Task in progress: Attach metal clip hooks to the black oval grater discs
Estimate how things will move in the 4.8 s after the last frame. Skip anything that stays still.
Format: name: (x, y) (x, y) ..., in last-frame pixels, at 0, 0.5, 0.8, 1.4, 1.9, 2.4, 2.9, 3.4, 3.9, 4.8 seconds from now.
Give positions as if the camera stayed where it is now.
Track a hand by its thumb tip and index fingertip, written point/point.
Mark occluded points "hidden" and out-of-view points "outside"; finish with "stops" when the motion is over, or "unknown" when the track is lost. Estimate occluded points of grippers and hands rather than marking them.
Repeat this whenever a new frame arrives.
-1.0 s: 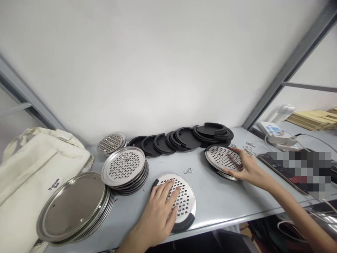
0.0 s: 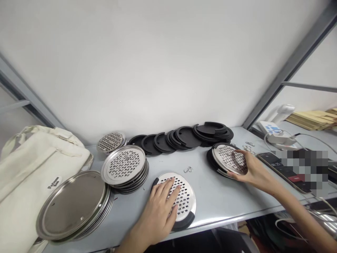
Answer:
black and steel grater disc: (174, 200) (174, 200) (174, 200) (177, 191) (172, 193) (176, 190) (183, 190) (173, 195) stops
small metal clip hook: (187, 170) (187, 170) (187, 170) (190, 169) (193, 168) (199, 168) (193, 172) (185, 177) (187, 180) (190, 183)
left hand: (175, 206)/(182, 187) (174, 205)/(182, 187) (174, 205)/(182, 188) (172, 181)/(180, 171) (187, 215)/(191, 196) (166, 164)/(169, 162) (170, 169)/(174, 171) (185, 181)/(182, 179) (184, 189)/(182, 187) (185, 188)/(182, 187)
right hand: (228, 169)/(236, 152) (223, 169)/(229, 149) (224, 167)/(230, 145) (188, 171)/(185, 170) (194, 168)/(194, 169) (199, 165)/(198, 166) (194, 170)/(193, 172) (187, 177)/(187, 180) (191, 181)/(187, 177) (191, 181)/(191, 185)

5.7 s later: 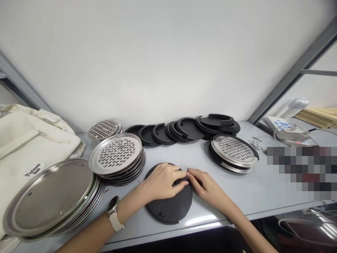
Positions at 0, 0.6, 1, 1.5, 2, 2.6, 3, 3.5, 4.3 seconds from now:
left hand: (186, 182)/(183, 181) (185, 182)/(182, 180) (187, 180)/(187, 176) (184, 173)/(184, 175) (183, 174)/(184, 175) (183, 174)/(183, 175) (183, 174)/(183, 175) (183, 172)/(184, 174) (184, 172)/(185, 173)
right hand: (187, 174)/(193, 184) (188, 175)/(191, 185) (187, 175)/(191, 182) (195, 173)/(197, 178) (197, 172)/(198, 177) (204, 169)/(202, 180) (198, 171)/(211, 188) (196, 171)/(193, 169) (190, 176)/(186, 175)

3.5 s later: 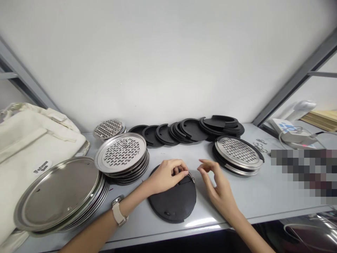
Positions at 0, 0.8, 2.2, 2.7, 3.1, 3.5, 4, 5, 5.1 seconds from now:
left hand: (188, 173)/(188, 174) (189, 172)/(189, 174) (191, 182)/(193, 175) stops
right hand: (201, 172)/(198, 170) (194, 177)/(190, 176) (194, 178)/(193, 187) (193, 178)/(193, 186) (194, 179)/(192, 186) (194, 179)/(194, 190) (195, 180)/(194, 190) stops

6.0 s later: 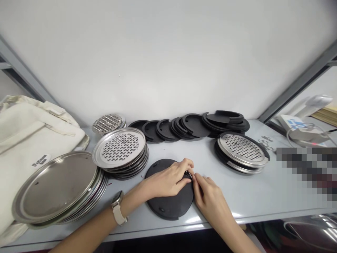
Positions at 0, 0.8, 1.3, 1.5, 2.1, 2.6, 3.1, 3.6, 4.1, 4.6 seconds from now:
small metal clip hook: (191, 174) (191, 176) (191, 177) (191, 177) (192, 177) (194, 176) (194, 182) (194, 182) (193, 181) (192, 179)
right hand: (194, 179)/(194, 187) (194, 182)/(194, 190) (194, 183)/(193, 191) (194, 183)/(194, 192) (193, 184)/(196, 195) (194, 183)/(192, 187) (205, 178)/(201, 187) (201, 179)/(207, 198) (200, 179)/(200, 181) (196, 181)/(196, 183)

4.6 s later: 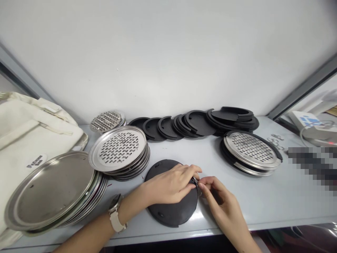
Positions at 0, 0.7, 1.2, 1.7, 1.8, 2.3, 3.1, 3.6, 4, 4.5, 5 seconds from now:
left hand: (194, 186)/(203, 176) (194, 186)/(203, 176) (194, 187)/(203, 178) (196, 191)/(205, 182) (195, 192)/(205, 183) (196, 191)/(205, 185) (198, 191)/(202, 190) (198, 191)/(201, 190) (198, 191)/(204, 189) (197, 190)/(205, 187) (197, 190)/(202, 188)
right hand: (201, 185)/(200, 187) (201, 183)/(202, 186) (198, 188)/(201, 196) (200, 193)/(200, 197) (200, 193)/(199, 196) (198, 191)/(196, 192) (199, 189)/(198, 193) (201, 188)/(198, 191) (199, 189)/(196, 187) (200, 188)/(199, 193) (200, 189)/(197, 191)

